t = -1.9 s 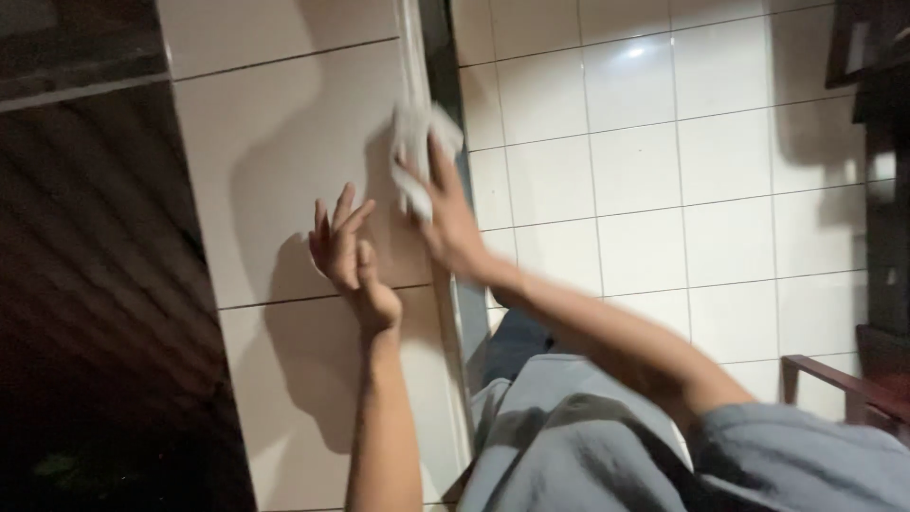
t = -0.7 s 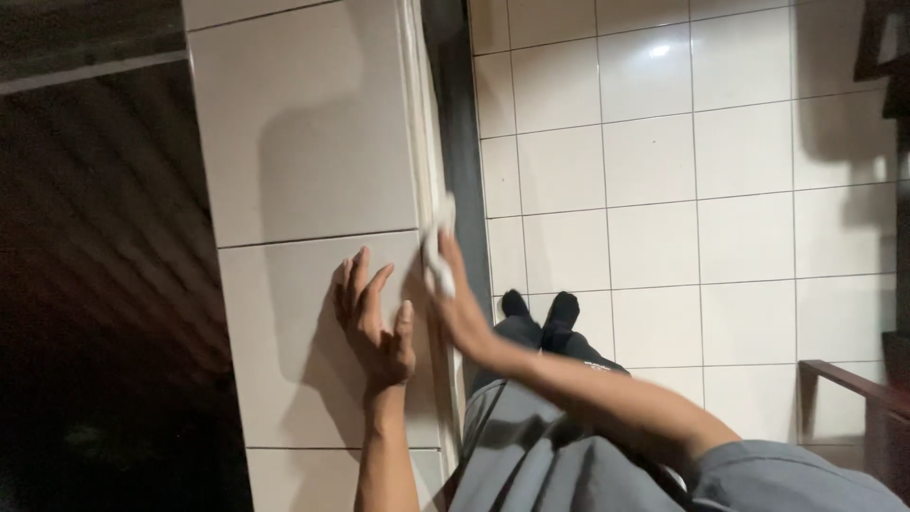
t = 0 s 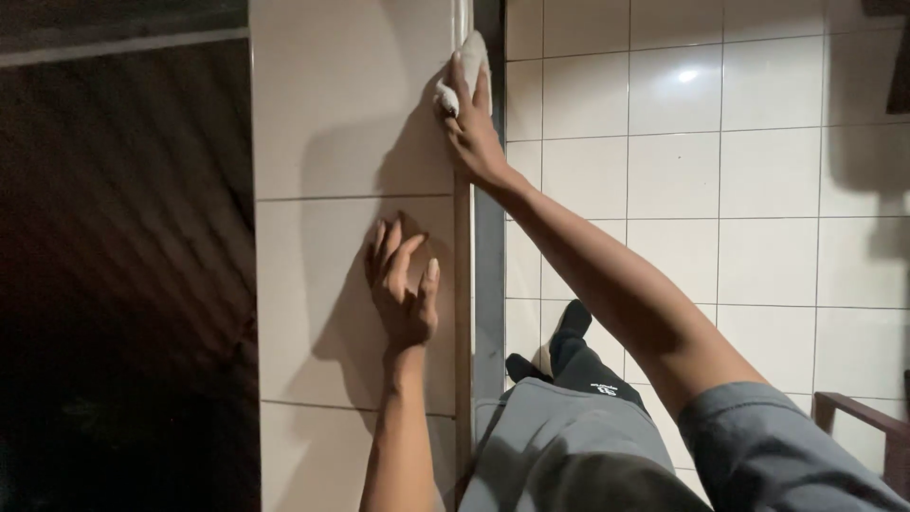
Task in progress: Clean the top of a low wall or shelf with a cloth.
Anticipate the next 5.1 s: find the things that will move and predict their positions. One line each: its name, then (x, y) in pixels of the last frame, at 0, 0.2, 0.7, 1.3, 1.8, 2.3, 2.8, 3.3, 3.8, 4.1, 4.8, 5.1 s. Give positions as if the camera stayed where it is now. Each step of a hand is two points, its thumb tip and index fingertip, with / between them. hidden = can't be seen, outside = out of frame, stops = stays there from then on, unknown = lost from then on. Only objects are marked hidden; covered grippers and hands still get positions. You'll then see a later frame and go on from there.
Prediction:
white cleaning cloth: (468, 74) (458, 140) (452, 267) (448, 193) (467, 194) (428, 227) (443, 106) (356, 245) (356, 158) (442, 316) (484, 218) (474, 338)
left hand: (433, 262)/(422, 237) (424, 258)/(416, 232) (413, 325)/(392, 297) (406, 340)/(374, 302) (411, 334)/(382, 300) (405, 330)/(354, 286) (419, 321)/(364, 280) (416, 332)/(334, 288) (413, 321)/(337, 281) (375, 338)/(309, 288) (398, 324)/(355, 278) (411, 316)/(381, 299)
right hand: (455, 122)/(457, 55) (453, 189)/(440, 135) (441, 317)/(427, 276) (454, 239)/(410, 208) (492, 241)/(446, 208) (447, 271)/(392, 253) (439, 152)/(411, 104) (392, 309)/(354, 285) (360, 245)/(309, 175) (458, 387)/(414, 362) (465, 266)/(454, 224) (480, 406)/(454, 362)

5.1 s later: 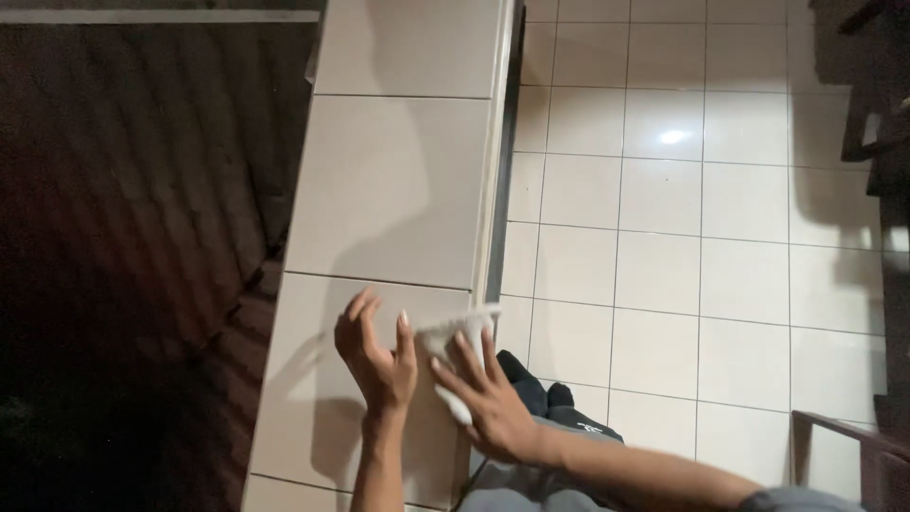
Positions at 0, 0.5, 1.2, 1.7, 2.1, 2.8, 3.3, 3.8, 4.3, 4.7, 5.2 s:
white cleaning cloth: (458, 348) (490, 110) (481, 341) (511, 173) (466, 360) (458, 300) (474, 250) (414, 387) (380, 236) (352, 282) (406, 398)
left hand: (404, 316)/(379, 298) (434, 329)/(404, 306) (434, 322)/(413, 300) (440, 327)/(420, 305) (434, 323)/(414, 302) (406, 398)/(379, 359) (386, 397)/(357, 367) (372, 401)/(346, 373) (398, 403)/(333, 367) (387, 411)/(318, 372) (353, 414)/(308, 365)
right hand: (455, 415)/(437, 367) (470, 134)/(469, 101) (472, 386)/(477, 335) (484, 214)/(487, 169) (463, 416)/(441, 378) (449, 351)/(431, 309) (485, 281)/(462, 258) (421, 433)/(391, 399) (358, 279)/(336, 230) (364, 334)/(321, 317) (387, 454)/(369, 404)

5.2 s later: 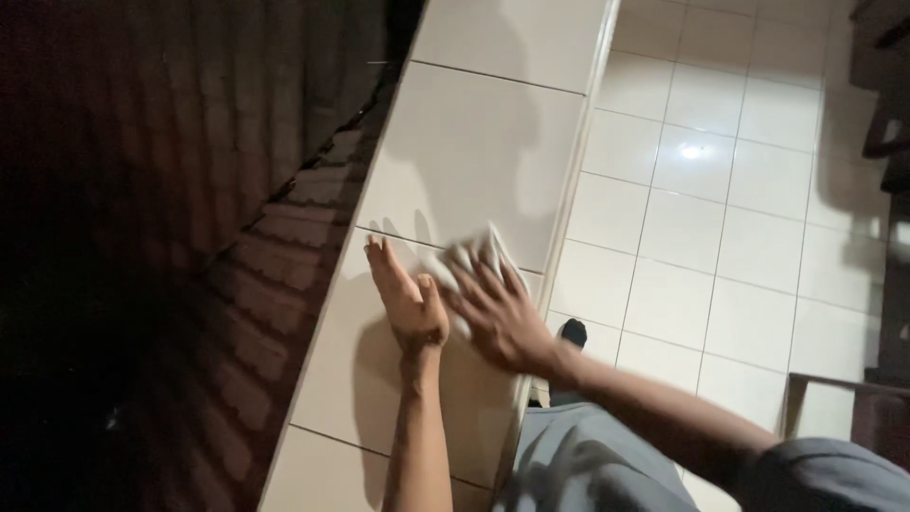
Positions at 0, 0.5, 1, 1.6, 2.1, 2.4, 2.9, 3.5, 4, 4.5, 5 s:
white cleaning cloth: (476, 273) (543, 138) (511, 298) (543, 112) (526, 260) (549, 108) (500, 275) (544, 96) (479, 234) (424, 225) (434, 123)
left hand: (431, 275)/(381, 236) (443, 264)/(411, 234) (454, 255)/(439, 236) (485, 265)/(469, 237) (481, 267)/(477, 235) (475, 273)/(471, 242) (446, 271)/(454, 252) (426, 286)/(424, 257) (429, 283)/(413, 248) (418, 270)/(386, 246) (421, 273)/(386, 247)
right hand: (454, 324)/(440, 275) (511, 171)/(513, 131) (503, 345)/(502, 288) (526, 139)/(544, 95) (511, 296)/(523, 248) (523, 137)/(538, 91) (489, 322)/(475, 276) (510, 140)/(513, 103) (502, 258)/(470, 252) (420, 250)/(394, 223) (411, 168)/(403, 128)

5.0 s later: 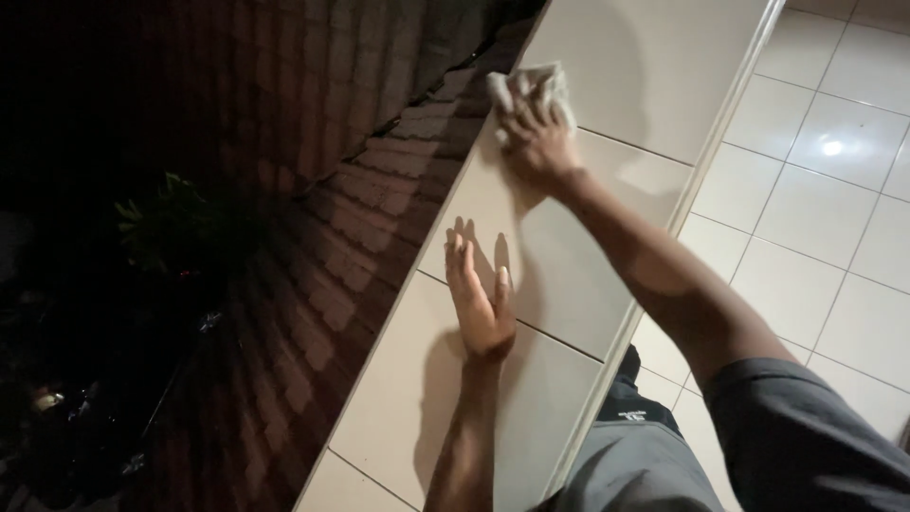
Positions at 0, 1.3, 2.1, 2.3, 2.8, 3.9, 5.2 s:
white cleaning cloth: (530, 102) (589, 238) (579, 360) (614, 269) (635, 242) (552, 335) (511, 211)
left hand: (500, 269)/(467, 237) (524, 248)/(507, 229) (536, 287)/(517, 248) (557, 343)/(541, 301) (548, 344)/(533, 307) (513, 361)/(508, 335) (467, 412)/(432, 405)
right hand: (498, 150)/(495, 106) (575, 291)/(561, 239) (561, 418)/(559, 360) (579, 311)/(592, 261) (615, 275)/(630, 233) (543, 404)/(524, 354) (500, 243)/(478, 216)

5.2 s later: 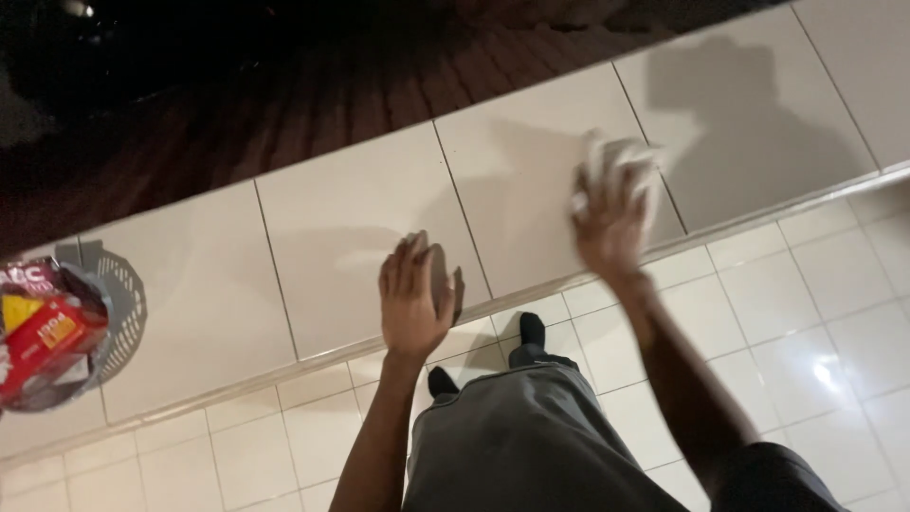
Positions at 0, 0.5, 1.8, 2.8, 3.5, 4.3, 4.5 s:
white cleaning cloth: (616, 178) (605, 178) (530, 214) (656, 195) (632, 207) (607, 224) (721, 187)
left hand: (448, 275)/(430, 246) (461, 261)/(436, 243) (458, 264)/(446, 249) (525, 221)/(514, 192) (519, 219)/(527, 204) (533, 201)/(544, 196) (519, 221)/(536, 199)
right hand: (582, 193)/(589, 157) (600, 218)/(591, 180) (538, 268)/(514, 239) (619, 238)/(621, 200) (588, 224)/(612, 186) (556, 231)/(604, 209) (684, 185)/(722, 169)

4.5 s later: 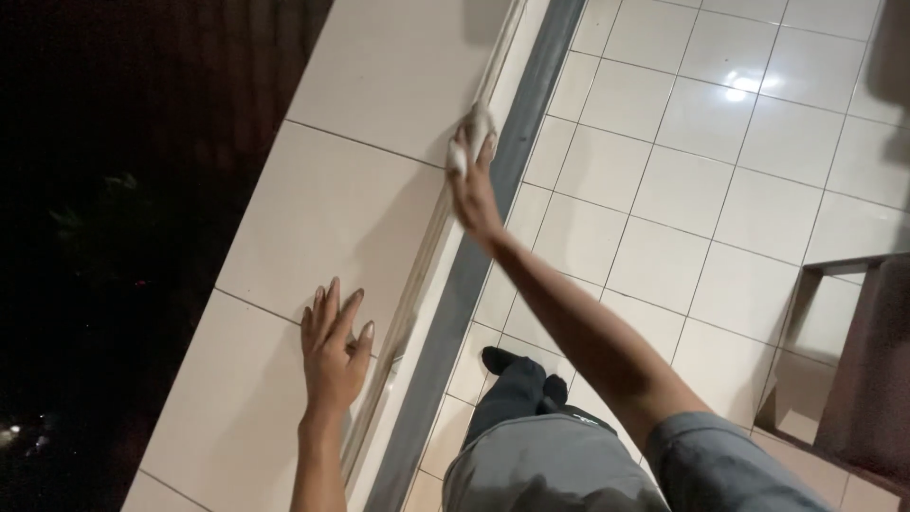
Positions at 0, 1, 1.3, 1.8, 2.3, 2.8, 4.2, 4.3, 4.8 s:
white cleaning cloth: (472, 139) (459, 186) (395, 329) (415, 176) (359, 340) (411, 173) (348, 175) (350, 122) (287, 384)
left hand: (368, 324)/(363, 296) (371, 306)/(367, 279) (356, 295)/(361, 273) (337, 332)/(327, 299) (327, 344)/(310, 313) (323, 341)/(305, 308) (296, 414)/(261, 418) (291, 422)/(261, 424) (282, 428)/(247, 432)
right hand: (450, 164)/(459, 129) (436, 219)/(444, 175) (365, 376)/(369, 325) (394, 220)/(395, 191) (353, 399)/(331, 360) (389, 219)/(388, 188) (360, 195)/(346, 179) (350, 177)/(329, 155) (330, 405)/(299, 401)

